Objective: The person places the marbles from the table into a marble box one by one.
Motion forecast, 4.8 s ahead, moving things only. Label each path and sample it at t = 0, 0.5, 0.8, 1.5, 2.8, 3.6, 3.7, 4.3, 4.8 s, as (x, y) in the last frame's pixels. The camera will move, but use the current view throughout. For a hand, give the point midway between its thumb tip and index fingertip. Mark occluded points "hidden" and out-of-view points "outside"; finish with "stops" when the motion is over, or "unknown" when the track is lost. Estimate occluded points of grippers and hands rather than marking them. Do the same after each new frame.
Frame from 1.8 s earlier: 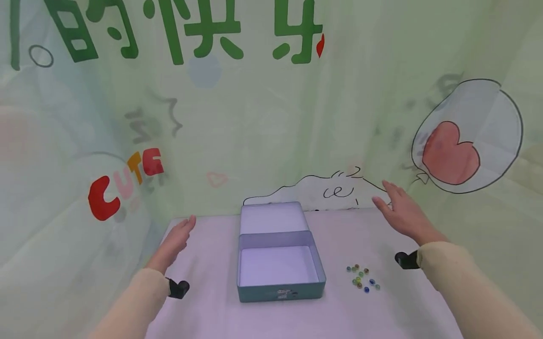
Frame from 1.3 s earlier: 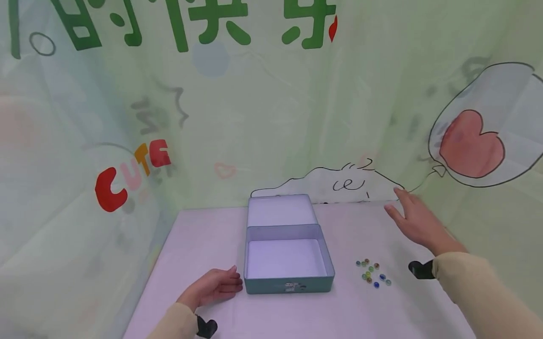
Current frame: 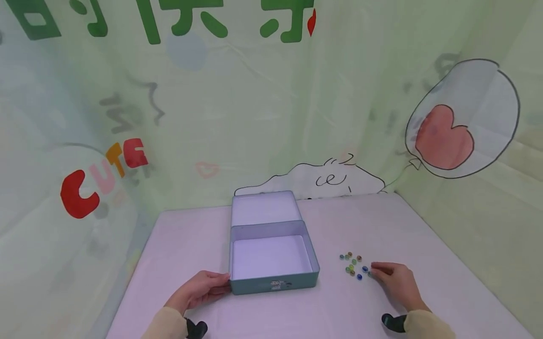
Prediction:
pale teal marble: (370, 274) (370, 273) (376, 268) (323, 241) hidden (256, 271) stops
right hand: (383, 268) (382, 271) (388, 268) (335, 240) (284, 252) (359, 233) (367, 237) (378, 262) (376, 268)

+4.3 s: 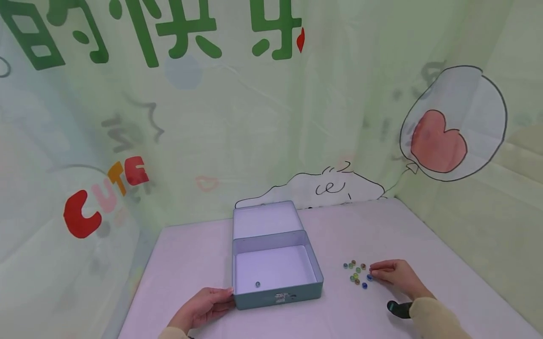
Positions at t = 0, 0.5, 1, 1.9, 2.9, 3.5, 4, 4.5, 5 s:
blue swirl marble: (369, 277) (369, 277) (372, 263) (282, 263) (273, 278) stops
right hand: (382, 270) (380, 275) (382, 259) (295, 260) (285, 261) (376, 246) (381, 273) (375, 283) (375, 285)

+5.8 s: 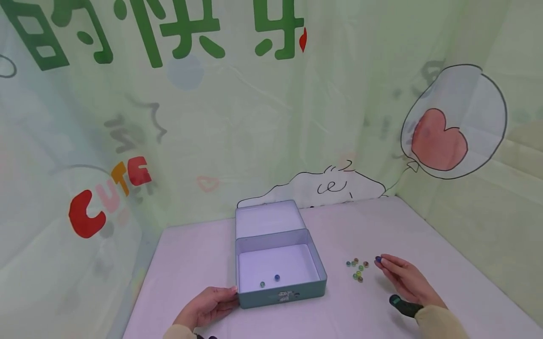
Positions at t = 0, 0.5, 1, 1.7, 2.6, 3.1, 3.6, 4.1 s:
dark blue marble: (378, 259) (320, 245) (287, 253) (275, 273) stops
right hand: (391, 256) (333, 243) (301, 249) (296, 257) (365, 229) (376, 253) (377, 263) (384, 258)

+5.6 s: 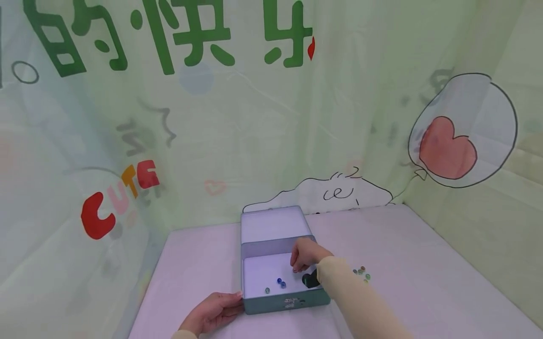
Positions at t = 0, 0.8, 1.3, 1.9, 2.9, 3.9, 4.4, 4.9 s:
brown marble: (294, 271) (283, 278) stops
green marble: (367, 276) (367, 276) (367, 276) (367, 276) (368, 275) (325, 248) (295, 268) (293, 276)
right hand: (306, 267) (307, 261) (352, 242) (382, 270) (380, 274) (336, 247) (308, 265) (306, 270)

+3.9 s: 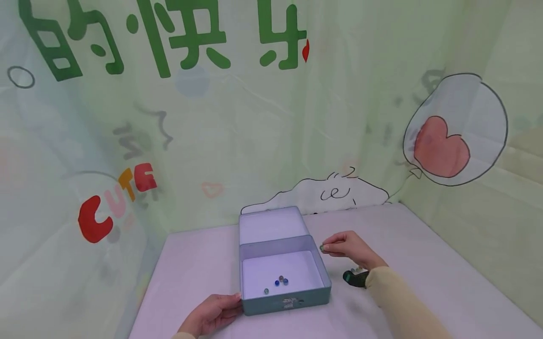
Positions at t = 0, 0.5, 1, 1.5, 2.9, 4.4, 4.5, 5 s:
green marble: (322, 248) (294, 268) (292, 277) (289, 285) stops
orange swirl marble: (361, 267) (361, 267) (361, 267) (361, 267) (360, 265) (305, 258) (300, 262) (295, 267)
right hand: (334, 247) (306, 265) (304, 270) (306, 261) (372, 266) (317, 256) (313, 260) (308, 267)

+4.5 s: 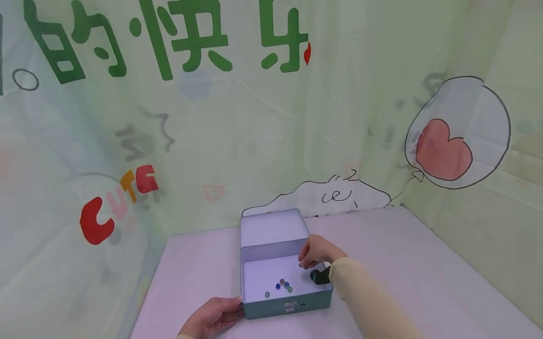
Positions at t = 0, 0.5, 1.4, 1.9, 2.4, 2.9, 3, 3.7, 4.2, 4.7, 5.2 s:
orange swirl marble: (301, 265) (296, 270) (288, 280) stops
pale green marble: (360, 274) (360, 274) (360, 274) (360, 274) (359, 274) (360, 271) (361, 269) (347, 260) (303, 266) (294, 284) (294, 284)
right hand: (314, 263) (310, 271) (348, 247) (376, 261) (371, 271) (372, 269) (373, 268) (357, 259) (316, 263) (313, 266) (326, 250)

